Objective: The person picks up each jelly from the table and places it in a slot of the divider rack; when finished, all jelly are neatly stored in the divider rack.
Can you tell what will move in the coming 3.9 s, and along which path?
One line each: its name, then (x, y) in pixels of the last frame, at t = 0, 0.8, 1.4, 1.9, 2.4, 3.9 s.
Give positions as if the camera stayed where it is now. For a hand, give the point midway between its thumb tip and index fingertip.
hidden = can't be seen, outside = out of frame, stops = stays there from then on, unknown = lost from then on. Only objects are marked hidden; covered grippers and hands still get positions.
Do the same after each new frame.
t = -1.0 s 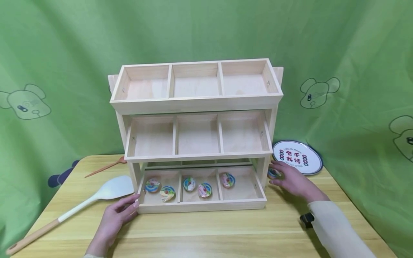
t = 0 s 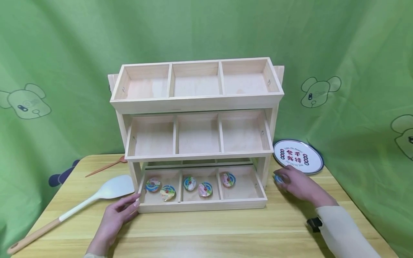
jelly cup with blue lid: (280, 179) (292, 193) (288, 201) (269, 195) (256, 191) (242, 189)
right hand: (285, 178) (296, 192) (292, 199) (274, 193) (262, 191) (248, 189)

